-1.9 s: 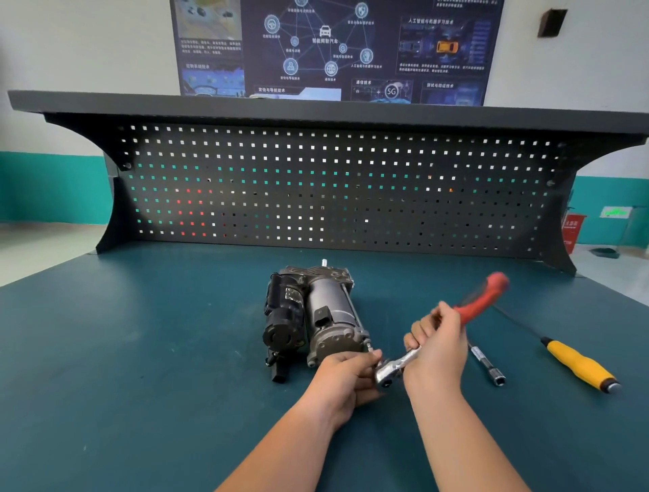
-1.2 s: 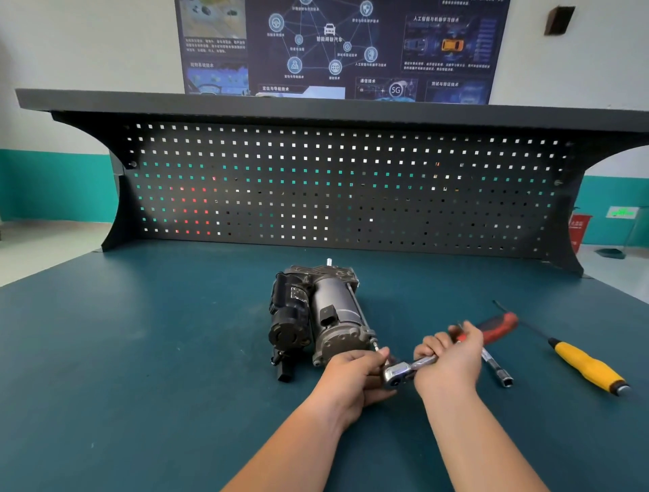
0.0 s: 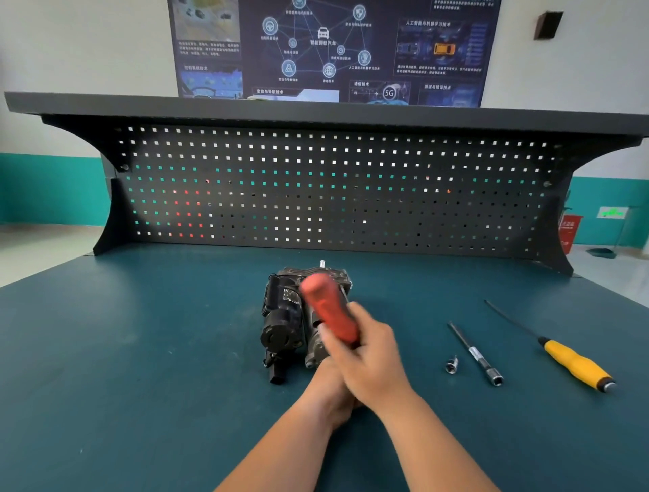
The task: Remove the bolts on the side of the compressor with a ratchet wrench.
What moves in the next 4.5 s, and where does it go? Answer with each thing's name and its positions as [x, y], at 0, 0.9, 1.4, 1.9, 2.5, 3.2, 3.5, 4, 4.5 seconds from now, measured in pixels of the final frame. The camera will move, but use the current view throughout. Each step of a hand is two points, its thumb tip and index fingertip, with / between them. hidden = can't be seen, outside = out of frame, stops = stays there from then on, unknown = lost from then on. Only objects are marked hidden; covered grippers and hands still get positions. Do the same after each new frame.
red-handled ratchet wrench: [347, 333] [338, 342] [435, 318] [443, 330] [347, 334] [323, 362] [443, 331] [329, 350] [441, 336]
left hand: [366, 324]/[373, 333] [361, 300]/[361, 307] [382, 356]/[372, 366] [377, 354]/[378, 361] [373, 318]/[356, 316] unknown
right hand: [321, 328]/[329, 335] [310, 343]/[317, 343] [422, 295]/[420, 307] [441, 303]/[438, 319] [318, 333]/[324, 335] [295, 370]/[302, 364] [444, 303]/[439, 317] [303, 353]/[311, 345] [444, 312]/[442, 319]

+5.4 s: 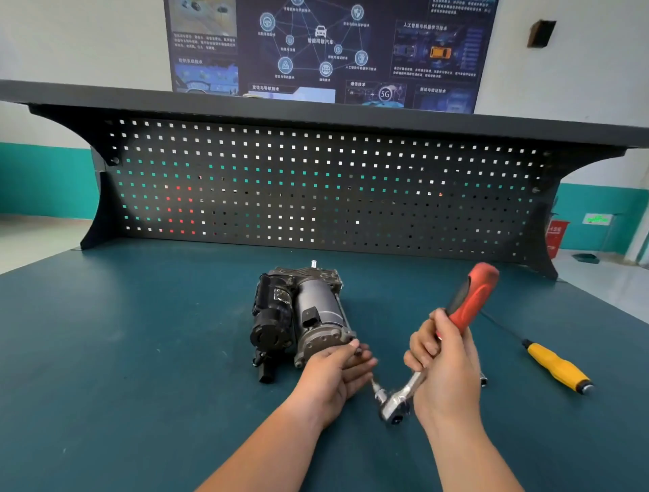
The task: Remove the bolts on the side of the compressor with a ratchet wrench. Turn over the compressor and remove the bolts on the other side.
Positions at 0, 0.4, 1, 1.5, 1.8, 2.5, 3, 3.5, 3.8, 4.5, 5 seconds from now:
red-handled ratchet wrench: [440, 343] [542, 415] [520, 429] [527, 436] stops
grey and black compressor: [301, 318] [301, 318] [301, 318] [301, 318] [301, 318] [298, 314] [297, 317] [302, 314] [319, 319] [311, 327] [319, 347]
long steel bolt: [346, 322] [353, 340] [356, 475] [100, 383] [125, 363] [119, 371] stops
left hand: [360, 342]/[369, 350] [368, 363]/[375, 371] outside [58, 399]/[84, 380] [85, 380]/[99, 373] [296, 333]/[255, 313] [293, 335]/[257, 310] [295, 324]/[280, 274] [323, 325]/[328, 277] [269, 303]/[249, 309] [292, 324]/[289, 305]
right hand: [430, 314]/[435, 331] [506, 399]/[502, 388] [442, 407]/[438, 387] [55, 416]/[105, 376] [90, 398]/[126, 361] [323, 347]/[339, 291] [304, 341]/[315, 298] [305, 336]/[315, 317] [336, 356]/[334, 334] [286, 269]/[312, 251] [299, 278]/[306, 264]

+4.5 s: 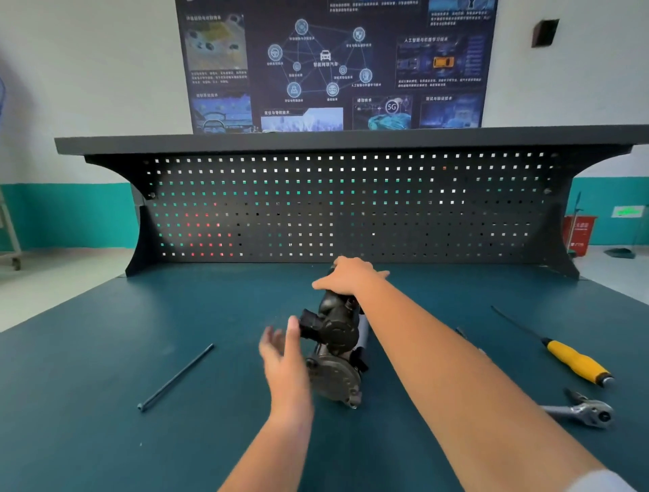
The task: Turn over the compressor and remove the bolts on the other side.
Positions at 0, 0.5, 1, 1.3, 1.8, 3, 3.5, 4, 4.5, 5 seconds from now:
red-handled ratchet wrench: [553, 411] [553, 411] [553, 411] [553, 411] [555, 348] [459, 374] [459, 370] [458, 372] [452, 371] [450, 375]
grey and black compressor: [338, 335] [346, 350] [348, 360] [349, 359] [362, 358] [358, 352] [360, 352] [360, 351] [354, 352] [350, 349]
left hand: [302, 313]/[283, 319] [323, 329]/[320, 313] [407, 354]/[394, 330] [411, 365]/[397, 335] [360, 394]/[353, 345] [378, 384]/[368, 347] [378, 370]/[379, 358] [377, 371]/[380, 358] [366, 370]/[370, 357] [368, 389]/[368, 356]
right hand: [312, 283]/[333, 265] [325, 290]/[330, 277] [382, 333]/[384, 319] [457, 377]/[458, 364] [524, 337]/[527, 339] [509, 356]/[457, 379] [509, 349]/[460, 372] [508, 354]/[456, 373] [488, 337]/[449, 363] [475, 328]/[442, 359]

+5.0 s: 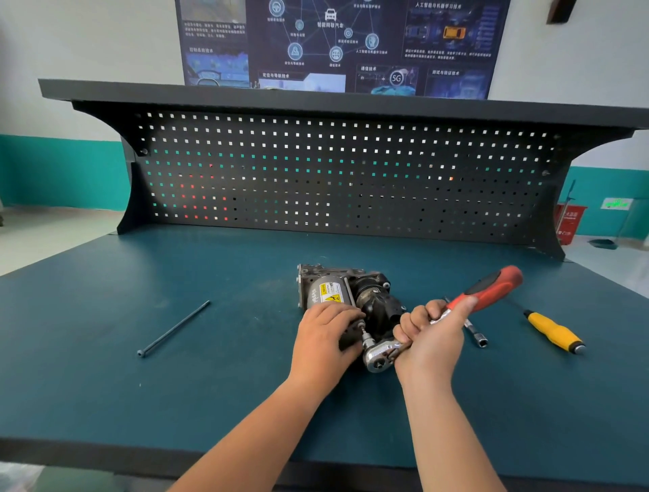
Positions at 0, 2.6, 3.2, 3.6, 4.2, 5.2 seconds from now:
red-handled ratchet wrench: [444, 320] [316, 300] [290, 320] [423, 324] [339, 283] [383, 303]
left hand: [359, 345]/[361, 315] [360, 350]/[369, 349] [360, 343]/[373, 344] [371, 338]/[379, 350] [366, 342]/[381, 344] [372, 332]/[389, 345]
right hand: [466, 290]/[433, 317] [286, 301]/[294, 302] [259, 330]/[276, 326] [469, 308]/[443, 304] [328, 279]/[328, 284] [409, 277]/[396, 281]

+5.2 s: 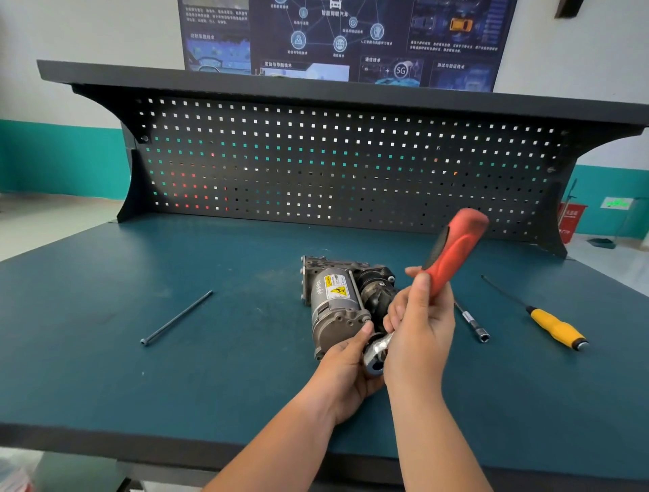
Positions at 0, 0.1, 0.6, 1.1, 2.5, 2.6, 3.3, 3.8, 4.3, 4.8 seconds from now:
red-handled ratchet wrench: [424, 289] [422, 286] [424, 289] [426, 287] [451, 306] [447, 300] [428, 286] [383, 281] [374, 277] [442, 296]
left hand: [378, 325]/[394, 338] [378, 324]/[394, 337] [377, 325]/[390, 340] [389, 375]/[382, 341] [377, 365]/[373, 340] [370, 360]/[359, 340] [379, 331]/[395, 336] [377, 335]/[391, 331] [378, 339]/[389, 343] [373, 331]/[382, 338]
right hand: [420, 270]/[406, 273] [417, 259]/[406, 271] [411, 271]/[410, 281] [412, 265]/[412, 275] [457, 278]/[440, 286] [450, 274]/[435, 282] [416, 258]/[411, 277] [361, 264]/[365, 278] [351, 264]/[356, 275] [445, 271]/[428, 280]

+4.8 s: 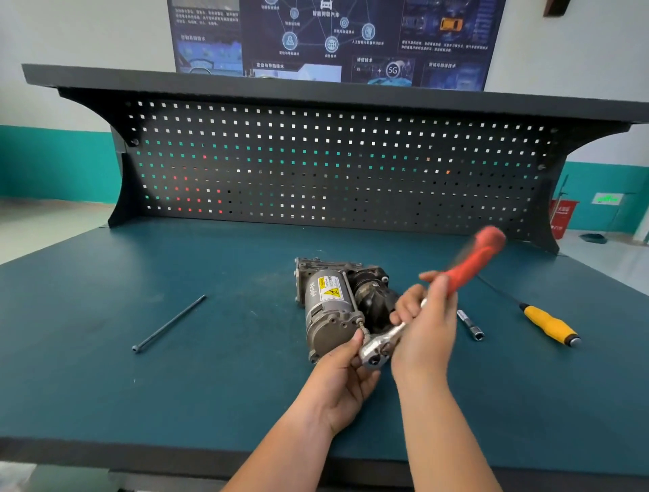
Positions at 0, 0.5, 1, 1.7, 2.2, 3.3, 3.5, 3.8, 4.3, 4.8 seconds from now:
red-handled ratchet wrench: [434, 296] [303, 298] [441, 311] [444, 326] [316, 296] [437, 302] [340, 279] [330, 290] [355, 279] [446, 315]
left hand: [367, 333]/[376, 339] [376, 346]/[379, 349] [369, 332]/[381, 337] [370, 329]/[383, 339] [358, 350]/[369, 346] [372, 330]/[382, 341] [372, 341]/[382, 344] [372, 341]/[383, 341] [373, 341]/[381, 343] [373, 331]/[383, 338]
right hand: [437, 271]/[420, 280] [272, 298]/[297, 310] [447, 281]/[433, 291] [463, 297]/[444, 301] [286, 296]/[306, 302] [445, 270]/[426, 278] [311, 271]/[324, 281] [299, 287]/[311, 294] [327, 265]/[337, 278] [450, 283]/[440, 290]

